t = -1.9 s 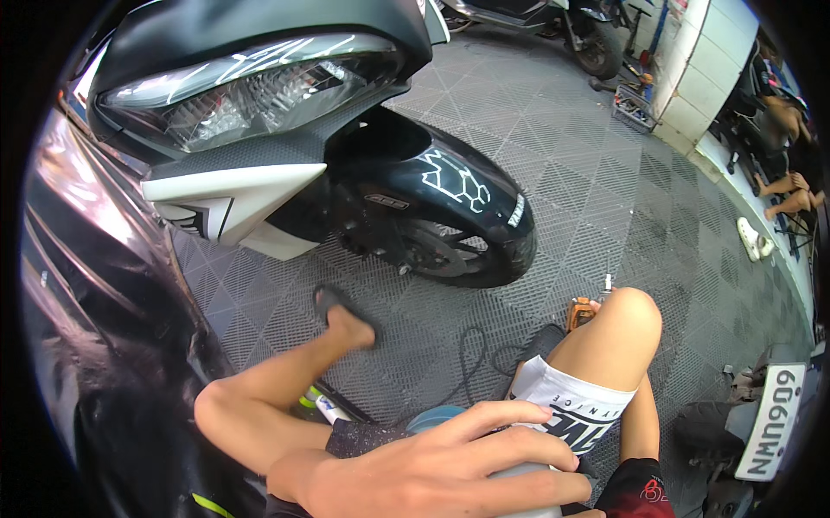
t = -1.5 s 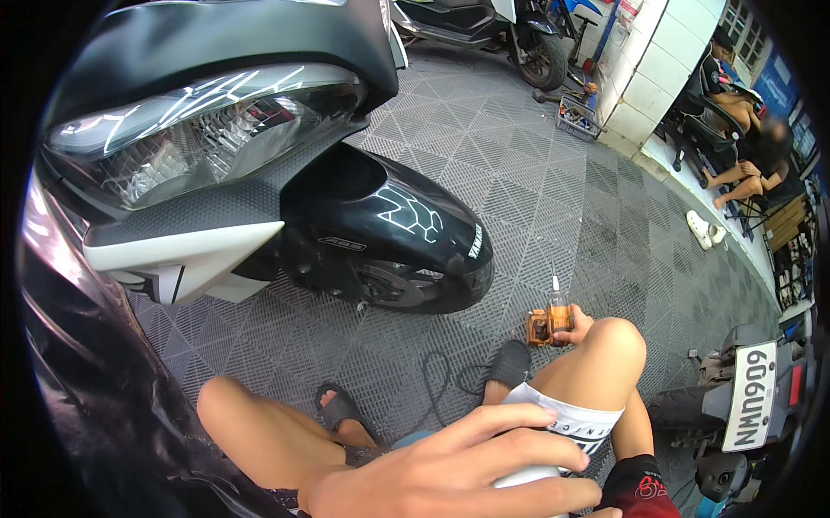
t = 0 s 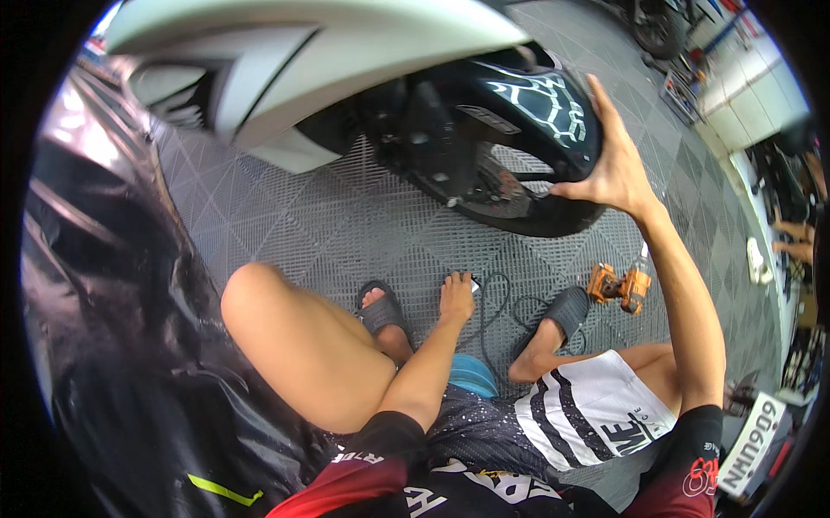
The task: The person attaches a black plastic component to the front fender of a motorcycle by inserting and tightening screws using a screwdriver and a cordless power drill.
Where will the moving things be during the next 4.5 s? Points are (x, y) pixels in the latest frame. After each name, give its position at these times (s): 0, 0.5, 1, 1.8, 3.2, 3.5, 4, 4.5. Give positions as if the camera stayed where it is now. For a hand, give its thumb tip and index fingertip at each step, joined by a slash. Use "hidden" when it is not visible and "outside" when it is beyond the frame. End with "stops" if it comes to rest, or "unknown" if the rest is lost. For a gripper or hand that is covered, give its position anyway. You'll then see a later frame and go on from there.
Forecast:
small silver vape: (472, 285) (454, 296) stops
black front wheel with fender: (499, 149) (495, 149) (501, 142) hidden (499, 134) (502, 130) (508, 131) (502, 136)
small silver screw: hidden hidden hidden hidden hidden (294, 384) (410, 179) (408, 160)
left hand: (466, 297)/(468, 274) (456, 238)/(439, 232) (489, 173)/(422, 150) (270, 372)/(267, 367) (308, 397)/(304, 394) (290, 385)/(288, 382) (413, 179)/(402, 162) (425, 123)/(412, 122)
right hand: (563, 183)/(596, 79) (581, 167)/(602, 63) (587, 167)/(617, 68) unknown

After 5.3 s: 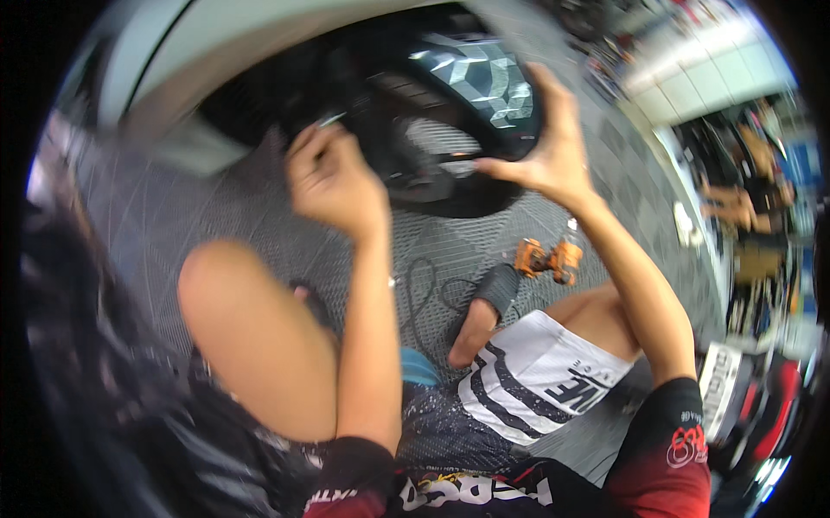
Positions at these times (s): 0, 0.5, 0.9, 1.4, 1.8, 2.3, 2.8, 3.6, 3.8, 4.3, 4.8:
black front wheel with fender: (421, 123) (453, 126) (453, 126) (453, 126) (453, 126) (453, 126) (453, 126) (453, 126) (453, 126) (407, 115) (391, 102)
black and silver screwdriver socket bit: (572, 224) (572, 224) (547, 219) (553, 219) (560, 218) (577, 218) (456, 205) (487, 218) (482, 223) (403, 228) (417, 235)
small silver screw: (331, 120) (378, 148) hidden hidden hidden hidden (444, 162) (465, 176) (465, 176) (399, 173) (407, 181)
left hand: (341, 132)/(333, 130) (383, 153)/(377, 151) (508, 209)/(515, 218) (519, 194)/(527, 203) (562, 202)/(557, 217) (576, 221)/(561, 209) (440, 172)/(439, 162) (448, 175)/(471, 166) (454, 175)/(469, 168) (389, 172)/(412, 165) (404, 178)/(421, 176)
right hand: (485, 164)/(541, 68) (584, 196)/(590, 190) (544, 252)/(562, 235) (539, 271)/(559, 244) (549, 266)/(566, 245) (601, 258)/(585, 228) (462, 230)/(458, 200) (490, 250)/(486, 228) (479, 249)/(486, 226) (529, 174)/(528, 166) (536, 123)/(525, 127)

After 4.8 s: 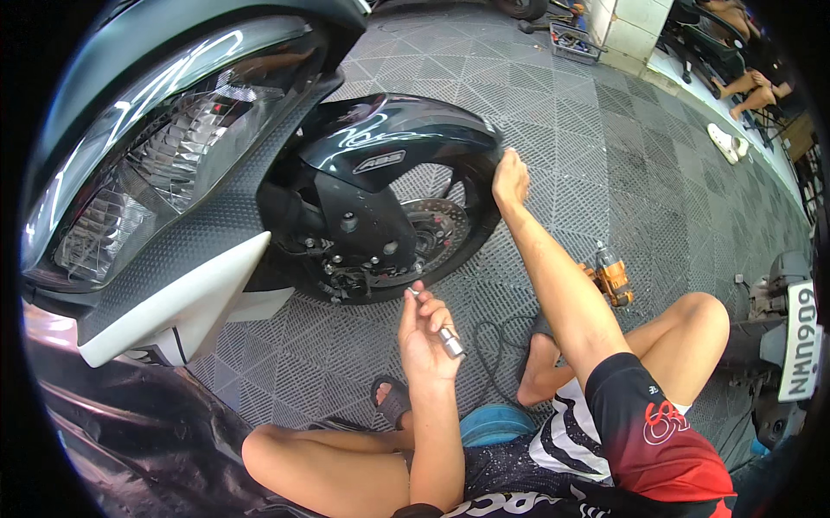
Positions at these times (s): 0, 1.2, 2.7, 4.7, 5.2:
black front wheel with fender: (389, 201) (419, 206) stops
black and silver screwdriver socket bit: (442, 333) (464, 287) (430, 267) (415, 249) (411, 243)
small silver screw: (414, 291) (447, 257) (415, 257) (404, 237) (401, 234)
left hand: (409, 291)/(424, 281) (446, 256)/(461, 248) (370, 223)/(291, 124) unknown
right hand: (520, 149)/(517, 155) (472, 302)/(467, 300) (429, 272)/(425, 265) (423, 258)/(423, 242) (419, 255)/(422, 239)

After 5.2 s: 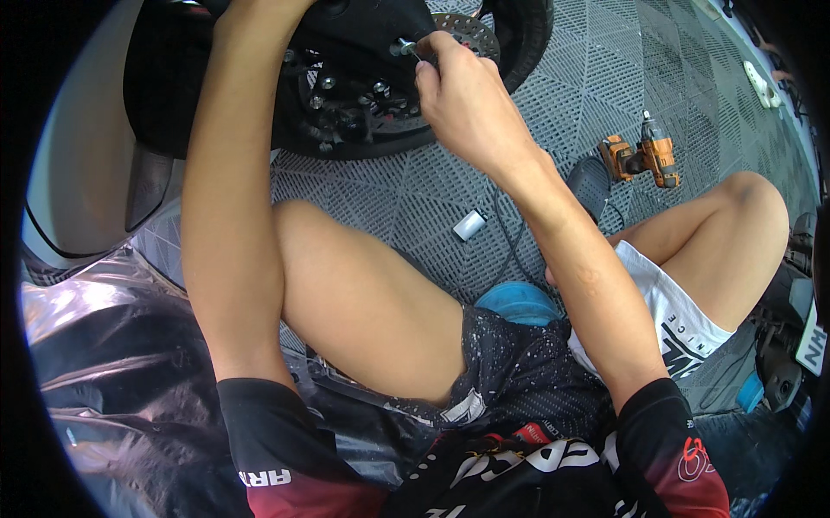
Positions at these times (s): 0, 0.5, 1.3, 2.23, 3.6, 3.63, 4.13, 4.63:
black and silver screwdriver socket bit: (419, 56) (417, 60) (415, 69) (411, 66) (427, 75) (427, 72) (425, 78) (420, 77)
right hand: (430, 67)/(433, 54) (420, 50)/(425, 44) (395, 98)/(416, 46) (402, 80)/(419, 53) (426, 73)/(425, 93) (427, 71)/(420, 96) (421, 78)/(438, 90) (418, 80)/(444, 89)

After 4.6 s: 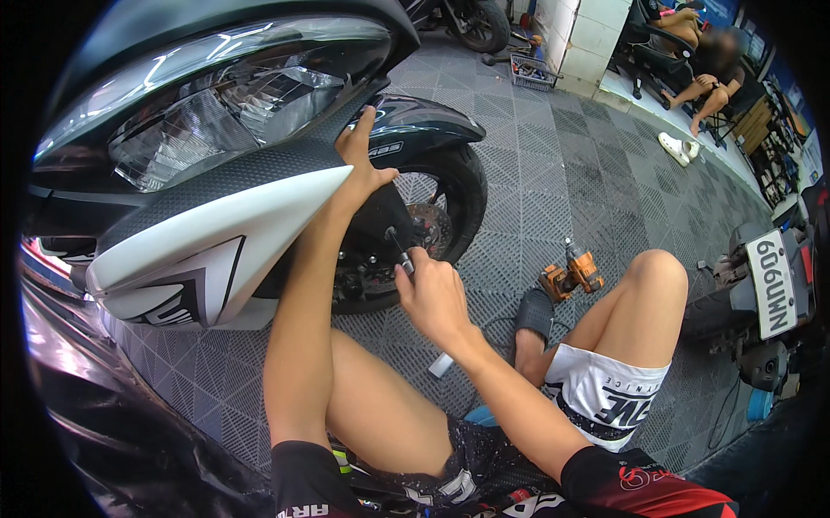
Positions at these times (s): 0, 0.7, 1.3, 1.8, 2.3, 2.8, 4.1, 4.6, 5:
right hand: (402, 258)/(417, 262) (396, 260)/(410, 261) (393, 267)/(395, 264) (407, 244)/(397, 245) (397, 264)/(398, 257) (389, 271)/(398, 259) (392, 275)/(406, 247) (406, 251)/(375, 267) (400, 266)/(401, 261)

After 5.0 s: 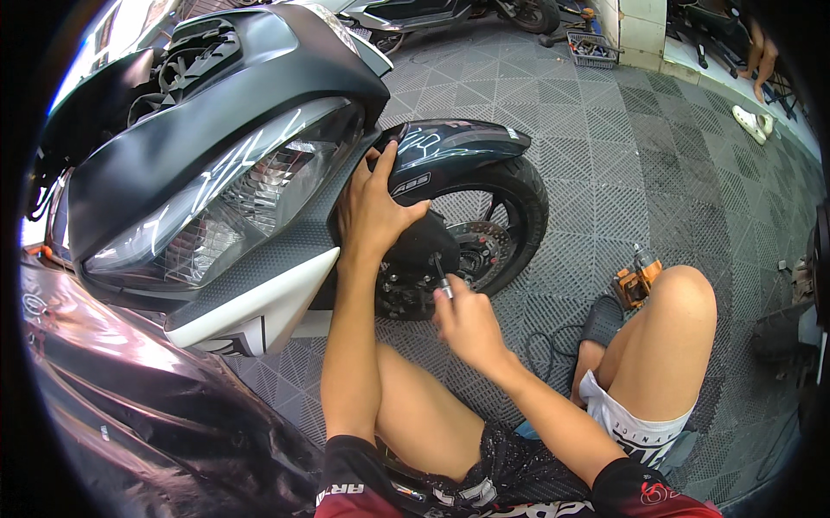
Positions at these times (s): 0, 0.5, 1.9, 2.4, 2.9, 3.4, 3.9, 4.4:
black front wheel with fender: (450, 220) (450, 220) (466, 191) (472, 203) (461, 257) (430, 319) (427, 322) (476, 283)
black and silver screwdriver socket bit: (444, 280) (444, 274) hidden hidden (561, 223) (540, 280) (514, 338) (534, 353)
small silver screw: hidden hidden hidden hidden hidden hidden (299, 463) (496, 344)
left hand: (421, 203)/(392, 146) (425, 201)/(396, 146) (486, 403)/(451, 366) (399, 489)/(396, 487) (410, 487)/(402, 486) (388, 489)/(385, 489) (300, 474)/(295, 464) (486, 346)/(495, 334)
right hand: (445, 289)/(450, 282) (443, 297)/(459, 273) (557, 125)/(548, 132) (579, 169)/(576, 166) (549, 225)/(544, 237) (530, 293)/(524, 309) (510, 343)/(515, 354) (533, 363)/(522, 349)

